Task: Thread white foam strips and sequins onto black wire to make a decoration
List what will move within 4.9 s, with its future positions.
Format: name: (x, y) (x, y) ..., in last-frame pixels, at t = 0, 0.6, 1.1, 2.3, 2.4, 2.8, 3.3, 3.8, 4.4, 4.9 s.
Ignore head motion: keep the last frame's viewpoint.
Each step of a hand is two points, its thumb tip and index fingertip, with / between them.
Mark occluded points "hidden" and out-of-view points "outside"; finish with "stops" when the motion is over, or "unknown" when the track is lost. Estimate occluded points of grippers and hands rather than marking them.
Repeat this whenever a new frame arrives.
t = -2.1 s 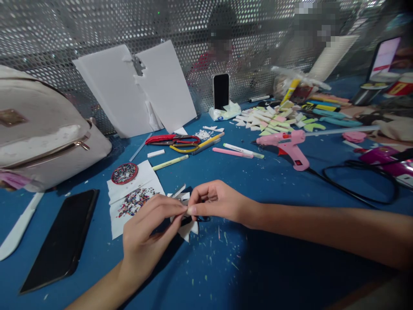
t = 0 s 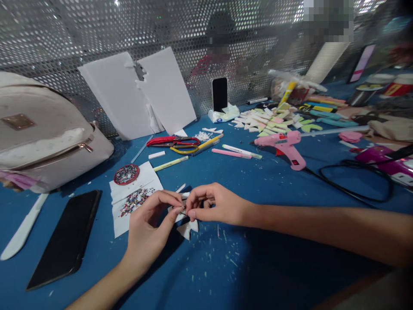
left hand: (180, 205)/(181, 209) (179, 202)/(179, 202) (182, 205)/(184, 209) (182, 206)/(187, 210) stops
right hand: (188, 215)/(187, 215) (195, 209)/(199, 211) (192, 208)/(192, 210) (194, 206)/(198, 206) (193, 211)/(200, 210) (195, 211)/(203, 211) stops

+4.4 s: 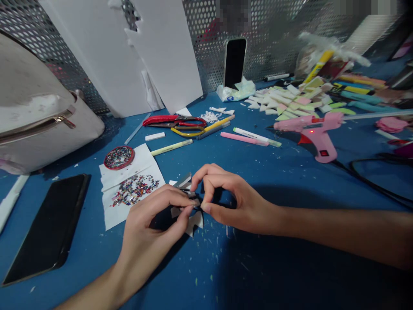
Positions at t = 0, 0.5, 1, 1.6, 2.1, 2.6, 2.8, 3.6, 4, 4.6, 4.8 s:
thin black wire: (199, 208) (199, 208) (198, 208) (198, 207) (198, 207) (198, 207) (198, 207) (186, 212) hidden hidden hidden
left hand: (190, 206)/(196, 211) (190, 205)/(196, 209) (190, 206)/(196, 210) (189, 205)/(195, 209) (189, 205)/(195, 209) (190, 205)/(196, 210) (190, 206)/(196, 211) (169, 209)/(175, 218) (161, 232)/(165, 246) (173, 218)/(174, 210) (168, 210)/(180, 204)
right hand: (202, 209)/(213, 211) (202, 211)/(213, 212) (202, 211)/(213, 212) (202, 209)/(213, 210) (203, 208)/(214, 210) (201, 209)/(213, 211) (202, 208)/(213, 210) (209, 213)/(208, 233) unknown

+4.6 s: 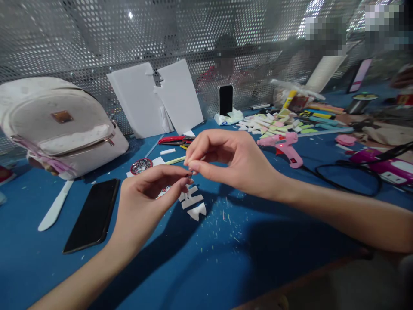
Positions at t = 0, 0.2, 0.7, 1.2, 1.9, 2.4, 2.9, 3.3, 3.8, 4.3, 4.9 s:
thin black wire: (192, 173) (192, 172) (193, 173) (193, 174) (195, 179) (197, 189) (186, 177) (188, 172) (191, 174) (195, 169) (199, 175)
white foam fishbone decoration: (192, 201) (192, 201) (192, 201) (192, 201) (192, 201) (193, 202) (193, 203) (194, 200) (194, 200) (194, 195) (210, 207)
left hand: (191, 179)/(192, 175) (189, 174)/(195, 170) (191, 177)/(194, 173) (192, 177)/(193, 175) (180, 165)/(181, 169) (184, 172)/(184, 170) (178, 171)/(176, 170) (177, 170)/(176, 170) (180, 168)/(179, 174) (179, 168)/(177, 176) (191, 181)/(187, 184)
right hand: (190, 164)/(198, 168) (192, 163)/(199, 167) (192, 166)/(200, 168) (191, 171)/(198, 170) (193, 163)/(197, 165) (201, 175)/(202, 180) (188, 189)/(193, 185) (193, 180)/(198, 180) (194, 178)/(196, 180) (204, 164)/(204, 166) (210, 174)/(213, 184)

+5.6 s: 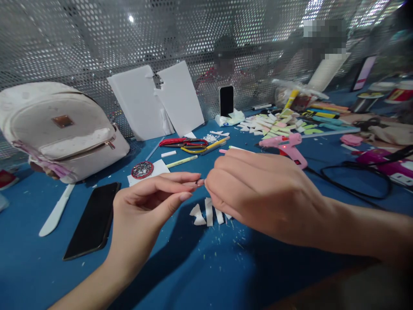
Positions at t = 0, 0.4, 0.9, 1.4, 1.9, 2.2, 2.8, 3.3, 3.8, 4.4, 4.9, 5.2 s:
thin black wire: (201, 182) (201, 182) (201, 182) (199, 182) (196, 185) (193, 186) stops
left hand: (195, 187)/(192, 191) (196, 187)/(192, 191) (196, 189)/(191, 192) (195, 186)/(192, 189) (195, 185)/(196, 186) (193, 186)/(193, 186) (192, 181)/(191, 183) stops
right hand: (210, 180)/(214, 192) (212, 178)/(217, 193) (211, 179)/(217, 193) (207, 185)/(211, 190) (206, 188)/(205, 191) (200, 186)/(197, 189) (200, 180)/(197, 183) (200, 181)/(197, 186) (199, 182)/(197, 187) (200, 179)/(198, 186) stops

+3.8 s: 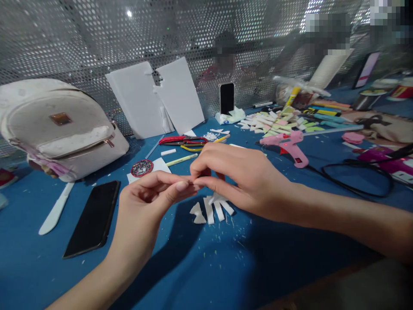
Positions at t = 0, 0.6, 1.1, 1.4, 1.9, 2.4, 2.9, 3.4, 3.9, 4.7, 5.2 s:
thin black wire: (193, 183) (193, 182) (193, 182) (193, 182) (194, 184) (199, 185) (194, 179) (196, 180) (195, 185) (203, 189) (203, 188)
left hand: (191, 178)/(189, 183) (191, 177)/(189, 183) (193, 179)/(190, 183) (191, 179)/(190, 182) (194, 180)/(195, 183) (193, 179)/(192, 182) (193, 176)/(191, 182) (195, 177)/(192, 178) (195, 178)/(193, 181) (195, 190)/(195, 192) (194, 189)/(194, 191)
right hand: (199, 180)/(197, 185) (200, 177)/(198, 184) (198, 175)/(199, 182) (198, 176)/(199, 182) (194, 178)/(196, 183) (193, 177)/(193, 176) (199, 175)/(199, 177) (196, 174)/(197, 177) (199, 181)/(197, 182) unknown

